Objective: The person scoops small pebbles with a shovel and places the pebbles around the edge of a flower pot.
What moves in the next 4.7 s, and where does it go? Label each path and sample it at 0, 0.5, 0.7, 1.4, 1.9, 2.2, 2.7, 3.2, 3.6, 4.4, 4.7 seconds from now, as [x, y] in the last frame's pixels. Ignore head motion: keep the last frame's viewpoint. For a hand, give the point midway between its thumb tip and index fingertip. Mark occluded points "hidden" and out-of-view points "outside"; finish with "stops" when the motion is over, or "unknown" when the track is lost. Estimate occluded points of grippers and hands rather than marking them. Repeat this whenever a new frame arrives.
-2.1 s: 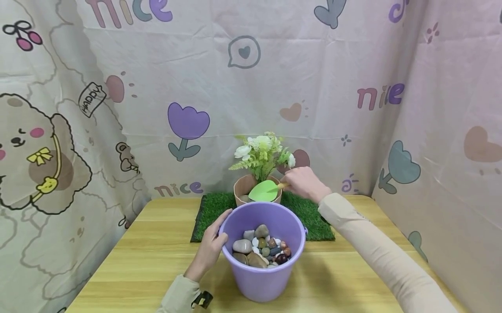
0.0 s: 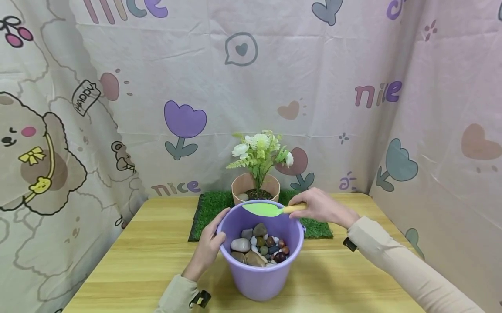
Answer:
green shovel with wooden handle: [271, 210] [271, 225] [273, 232] [275, 234] [275, 234] [275, 234] [273, 229] [270, 225] [268, 223] [266, 221] [269, 218]
round grey-brown pebble: [260, 230] [260, 230] [260, 230] [260, 230] [260, 230] [260, 229] [259, 225] [251, 219] [249, 218] [246, 216] [248, 212]
right hand: [285, 217] [283, 228] [283, 233] [283, 235] [282, 235] [282, 236] [282, 232] [278, 229] [275, 228] [276, 226] [277, 223]

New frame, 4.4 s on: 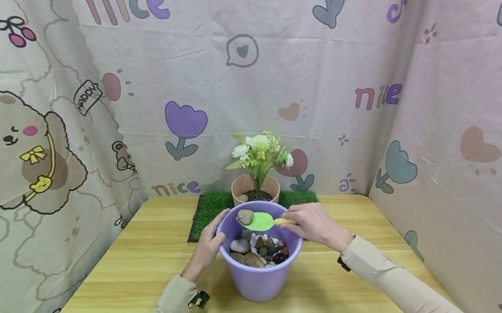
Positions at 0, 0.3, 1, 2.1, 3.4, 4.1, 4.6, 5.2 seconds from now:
green shovel with wooden handle: [266, 222] [268, 219] [270, 203] [263, 193] [264, 191] [263, 198] stops
round grey-brown pebble: [246, 217] [247, 212] [249, 197] [247, 190] [252, 193] stops
right hand: [276, 227] [277, 224] [279, 209] [267, 198] [268, 195] [267, 200] stops

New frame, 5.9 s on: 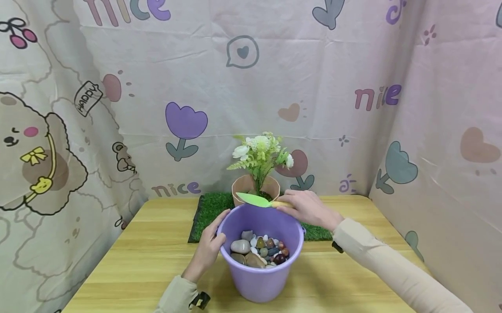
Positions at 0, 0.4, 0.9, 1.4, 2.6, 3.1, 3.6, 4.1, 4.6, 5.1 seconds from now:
green shovel with wooden handle: [262, 202] [263, 213] [266, 226] [267, 243] [267, 245] [263, 241] [260, 233] [264, 222] [265, 222] [268, 214]
smooth light grey pebble: [240, 246] [240, 246] [240, 246] [240, 246] [241, 244] [242, 243] [239, 232] [243, 219] [244, 218] [249, 207]
right hand: [271, 208] [275, 219] [278, 230] [279, 242] [279, 243] [268, 241] [268, 234] [272, 224] [274, 224] [278, 219]

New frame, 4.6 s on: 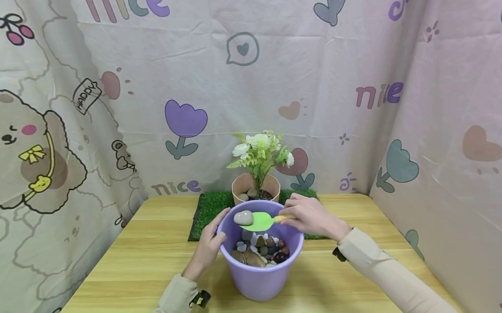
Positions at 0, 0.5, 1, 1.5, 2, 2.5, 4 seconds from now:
green shovel with wooden handle: [265, 221] [269, 213] [272, 203] [276, 196] [278, 194] [277, 193] [271, 203]
smooth light grey pebble: [244, 217] [249, 206] [256, 194] [262, 188] [269, 183] hidden [267, 196]
right hand: [275, 223] [279, 218] [283, 209] [283, 203] [283, 201] [282, 201] [281, 213]

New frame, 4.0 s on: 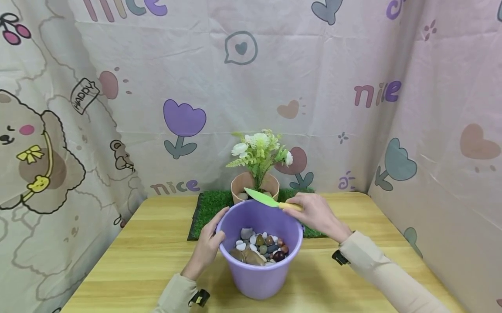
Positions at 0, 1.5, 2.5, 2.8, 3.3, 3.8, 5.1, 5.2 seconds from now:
green shovel with wooden handle: [270, 202] [272, 250] [275, 250] [283, 244] [279, 249] [275, 246] [260, 247] [259, 247]
large flat tan-brown pebble: [253, 257] [253, 257] [253, 257] [253, 257] [250, 256] [248, 256] [243, 257] [243, 257]
right hand: [280, 211] [283, 249] [286, 244] [291, 236] [286, 245] [283, 242] [269, 244] [268, 245]

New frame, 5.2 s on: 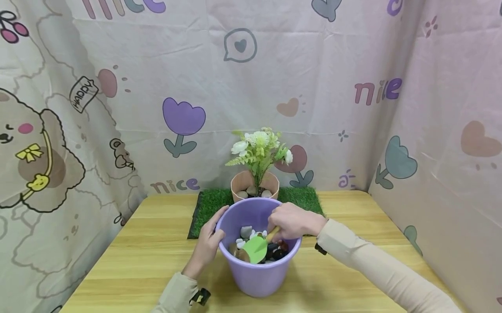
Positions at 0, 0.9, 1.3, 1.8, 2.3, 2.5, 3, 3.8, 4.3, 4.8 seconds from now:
green shovel with wooden handle: [259, 246] [257, 240] [259, 231] [265, 224] [270, 215] [272, 210] [277, 203] [285, 189] [288, 187] [283, 188]
large flat tan-brown pebble: [242, 256] [234, 249] [236, 239] [242, 228] [245, 217] [248, 210] [254, 200] [265, 183] [268, 186] [268, 192]
right hand: [268, 244] [266, 235] [269, 228] [275, 222] [280, 216] [282, 213] [288, 205] [292, 196] stops

